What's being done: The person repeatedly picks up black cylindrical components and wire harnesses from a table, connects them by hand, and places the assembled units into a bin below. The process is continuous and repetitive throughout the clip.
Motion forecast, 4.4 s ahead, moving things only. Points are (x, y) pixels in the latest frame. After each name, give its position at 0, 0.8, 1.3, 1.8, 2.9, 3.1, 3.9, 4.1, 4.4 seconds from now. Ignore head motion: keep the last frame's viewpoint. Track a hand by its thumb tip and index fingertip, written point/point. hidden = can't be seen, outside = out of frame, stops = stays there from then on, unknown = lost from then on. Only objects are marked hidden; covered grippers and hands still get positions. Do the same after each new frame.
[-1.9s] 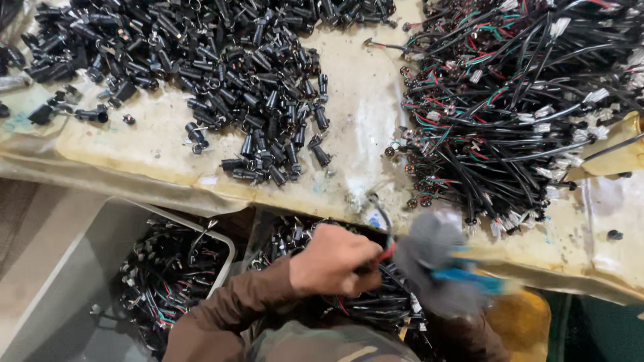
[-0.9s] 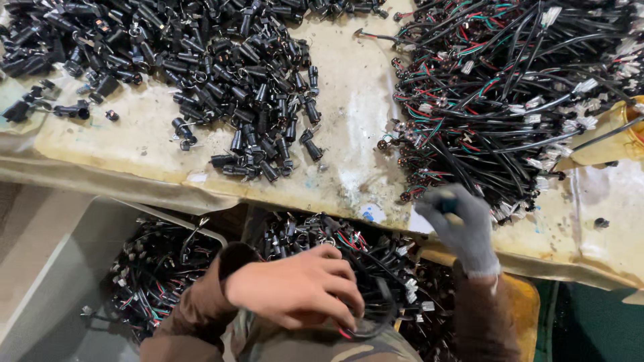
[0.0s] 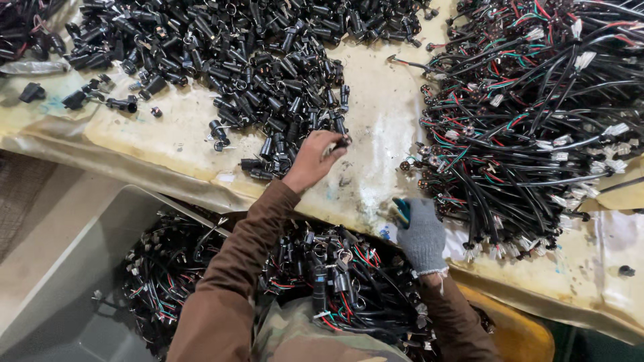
blue and yellow handled pliers: (401, 211) (500, 224) (412, 257) (487, 306) (457, 235) (484, 240) (476, 253) (464, 235) (471, 212)
black cylindrical key switch: (338, 144) (347, 207) (368, 250) (387, 294) hidden hidden hidden hidden hidden
black wire harness: hidden (455, 219) (372, 216) (395, 248) (394, 330) hidden hidden hidden hidden
bunch of black wire harnesses: (498, 191) (498, 191) (498, 191) (498, 191) (498, 191) (498, 191) (521, 198) (558, 154) (562, 157)
left hand: (345, 157)/(345, 141) (362, 223)/(365, 213) (381, 272)/(375, 249) (400, 317)/(391, 293) (346, 344)/(388, 329) (405, 266)/(432, 257) (464, 203)/(450, 185) (501, 157)/(475, 151) (507, 153)/(483, 138)
right hand: (400, 223)/(405, 205) (456, 214)/(465, 210) (377, 241)/(389, 232) (444, 260)/(434, 257) (458, 228)/(469, 224) (489, 230)/(499, 227) (473, 244)/(484, 235) (459, 239)/(473, 224) (469, 220)/(477, 207)

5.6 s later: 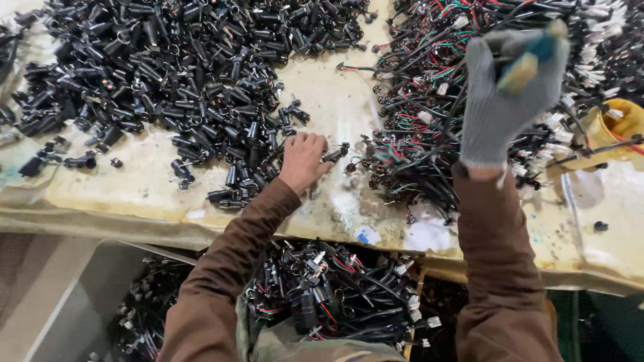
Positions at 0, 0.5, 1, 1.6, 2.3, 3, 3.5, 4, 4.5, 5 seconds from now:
blue and yellow handled pliers: (533, 58) (338, 214) (332, 217) (391, 268) (455, 286) (369, 140) (548, 65) (349, 215) (346, 210) (416, 251)
black cylindrical key switch: (333, 155) (302, 170) (289, 221) (334, 256) (366, 312) hidden hidden hidden hidden hidden
black wire harness: (453, 116) (366, 178) (359, 190) (367, 198) (373, 262) (368, 329) hidden hidden hidden hidden
black cylindrical key switch: hidden hidden hidden hidden hidden hidden hidden (307, 159) (301, 209) (315, 250)
black wire harness: hidden hidden hidden hidden hidden hidden (489, 27) (360, 165) (350, 165) (369, 188)
left hand: (332, 170)/(324, 154) (313, 178)/(307, 160) (280, 218)/(298, 220) (346, 269)/(346, 254) (375, 329)/(367, 304) (328, 345)/(348, 335) (321, 336)/(348, 324) (313, 169)/(311, 154) (310, 212)/(306, 204) (331, 260)/(327, 245)
right hand: (485, 53)/(492, 61) (331, 222)/(335, 208) (339, 225)/(337, 210) (360, 257)/(366, 246) (395, 288)/(396, 288) (370, 146)/(384, 144) (490, 38)/(500, 39) (352, 227)/(353, 202) (347, 217)/(347, 205) (356, 243)/(366, 230)

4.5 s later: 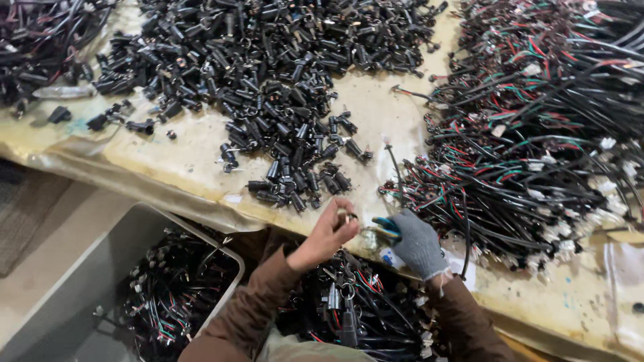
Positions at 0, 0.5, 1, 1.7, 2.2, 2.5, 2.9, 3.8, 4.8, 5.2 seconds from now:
blue and yellow handled pliers: (385, 229) (467, 285) (418, 300) (484, 304) (456, 141) (428, 152) (405, 192) (373, 223) (476, 291) (456, 293)
black cylindrical key switch: (345, 218) (357, 260) (380, 300) (392, 320) (351, 318) hidden hidden hidden hidden hidden
black wire harness: (399, 186) (429, 212) (368, 250) (389, 269) (391, 336) hidden hidden hidden hidden hidden
black cylindrical key switch: (355, 150) (355, 150) (355, 150) (355, 150) (355, 150) (355, 150) (359, 153) (328, 234) (388, 297) (386, 293)
black wire harness: hidden hidden hidden hidden hidden hidden hidden (410, 208) (393, 247) (385, 245)
left hand: (353, 223)/(351, 214) (371, 274)/(369, 259) (389, 327)/(392, 302) (400, 335)/(399, 313) (344, 338)/(374, 324) (342, 305)/(376, 282) (347, 156)/(353, 147) (328, 229)/(337, 231) (393, 309)/(392, 291) (400, 309)/(398, 288)
right hand: (385, 236)/(388, 224) (404, 263)/(417, 252) (389, 316)/(395, 298) (456, 319)/(438, 315) (427, 153)/(442, 158) (420, 147)/(433, 147) (396, 189)/(393, 194) (376, 222)/(382, 214) (477, 284)/(455, 292) (437, 298)/(423, 296)

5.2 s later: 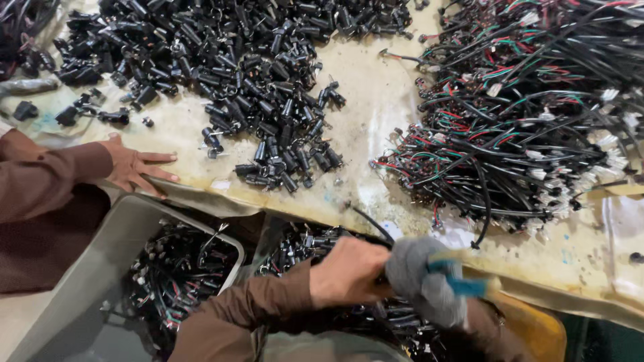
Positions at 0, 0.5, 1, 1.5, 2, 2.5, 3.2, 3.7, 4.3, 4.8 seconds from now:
blue and yellow handled pliers: (455, 277) (359, 185) (361, 196) (360, 185) (474, 253) (393, 230) (475, 264) (411, 155) (372, 176) (365, 192)
black cylindrical key switch: (382, 277) (363, 267) hidden hidden hidden hidden hidden hidden hidden hidden
black wire harness: (378, 227) (385, 302) hidden hidden hidden hidden hidden hidden hidden hidden
black cylindrical key switch: hidden (329, 155) (343, 158) (334, 191) (356, 230) (356, 233) (383, 289) (355, 296) hidden hidden
black wire harness: hidden (434, 174) (434, 179) (434, 213) (461, 179) (389, 271) (402, 232) (391, 309) hidden hidden
black cylindrical key switch: hidden hidden hidden hidden hidden (314, 163) (314, 163) (314, 163) (320, 165) (337, 194)
black wire harness: hidden hidden hidden hidden hidden hidden hidden hidden (416, 99) (403, 153)
left hand: (398, 291)/(394, 269) (330, 322)/(367, 304) (343, 165)/(346, 154) (320, 176)/(341, 189) (367, 245)/(371, 233) (369, 247)/(366, 226) (392, 304)/(383, 285) (334, 316)/(362, 311) (322, 170)/(333, 151) (358, 209)/(346, 187)
right hand: (435, 284)/(420, 280) (359, 189)/(368, 182) (361, 197)/(363, 186) (358, 195)/(363, 185) (407, 245)/(407, 227) (363, 237)/(374, 223) (480, 276)/(445, 285) (392, 163)/(416, 158) (359, 180)/(365, 165) (362, 203)/(371, 188)

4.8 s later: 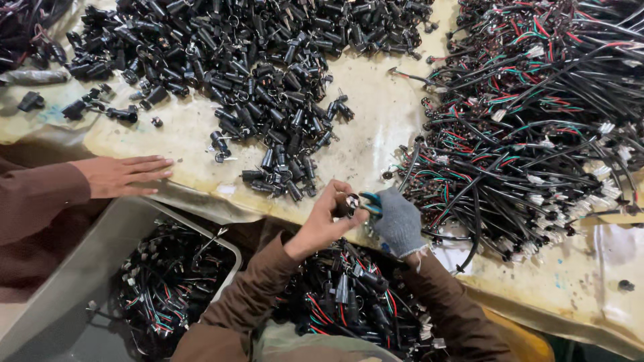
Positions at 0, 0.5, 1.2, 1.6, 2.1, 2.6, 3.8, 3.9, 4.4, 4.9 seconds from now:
blue and yellow handled pliers: (370, 204) (395, 254) (395, 257) (470, 286) (404, 191) (634, 187) (410, 270) (403, 271) (487, 295) (478, 225)
black cylindrical key switch: (348, 203) (363, 252) (360, 259) (381, 308) (350, 308) hidden hidden hidden hidden hidden
black wire harness: (410, 169) (372, 187) (376, 225) (383, 250) (389, 325) hidden hidden hidden hidden hidden
black cylindrical key switch: hidden hidden (346, 110) (346, 110) (346, 110) (340, 101) (370, 262) (368, 272) (392, 306) (348, 304)
black wire harness: hidden hidden hidden hidden hidden (593, 163) (397, 197) (378, 211) (397, 255) (368, 270)
left hand: (365, 220)/(354, 197) (373, 275)/(375, 253) (372, 275)/(362, 257) (391, 327)/(389, 308) (320, 343)/(353, 335) (342, 119)/(351, 109) (383, 276)/(390, 255) (381, 290)/(382, 269) (400, 318)/(397, 295) (344, 323)/(366, 326)
right hand: (367, 214)/(376, 200) (384, 261)/(384, 247) (370, 258)/(381, 247) (423, 293)/(421, 296) (395, 192)/(410, 195) (497, 200)/(500, 191) (392, 268)/(399, 256) (384, 276)/(383, 260) (484, 302)/(458, 308) (431, 217)/(435, 218)

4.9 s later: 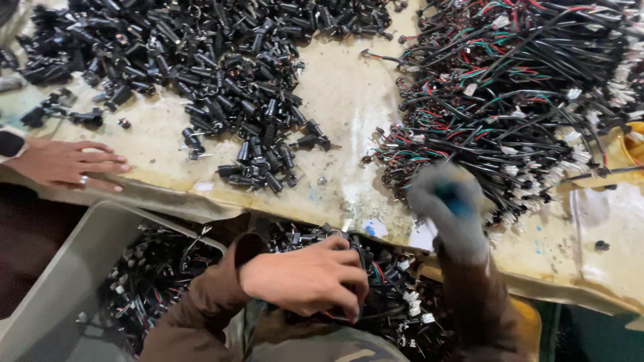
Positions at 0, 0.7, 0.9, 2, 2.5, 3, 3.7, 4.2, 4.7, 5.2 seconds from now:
blue and yellow handled pliers: (456, 201) (355, 178) (353, 174) (408, 149) (413, 193) (432, 209) (474, 243) (442, 184) (444, 160) (448, 164)
black cylindrical key switch: (337, 292) (302, 276) (302, 276) (302, 276) (302, 276) (302, 276) (302, 276) (302, 276) (302, 276) hidden
black cylindrical key switch: hidden (303, 139) (320, 145) (348, 212) (348, 212) (361, 217) (378, 221) (324, 160) hidden hidden
black wire harness: hidden hidden hidden (390, 157) (379, 202) (384, 205) (397, 208) (358, 151) hidden hidden
left hand: (334, 311)/(355, 312) (321, 147)/(311, 132) (328, 164)/(318, 143) (368, 225)/(371, 213) (361, 224)/(361, 211) (370, 231)/(370, 213) (384, 231)/(387, 217) (343, 159)/(350, 150) (303, 161)/(320, 149) (377, 305)/(375, 257)
right hand: (410, 197)/(414, 198) (360, 187)/(360, 176) (364, 180)/(363, 173) (387, 147)/(390, 149) (373, 199)/(376, 195) (403, 217)/(399, 208) (470, 239)/(444, 235) (434, 181)/(451, 173) (429, 162)/(451, 154) (429, 177)/(446, 167)

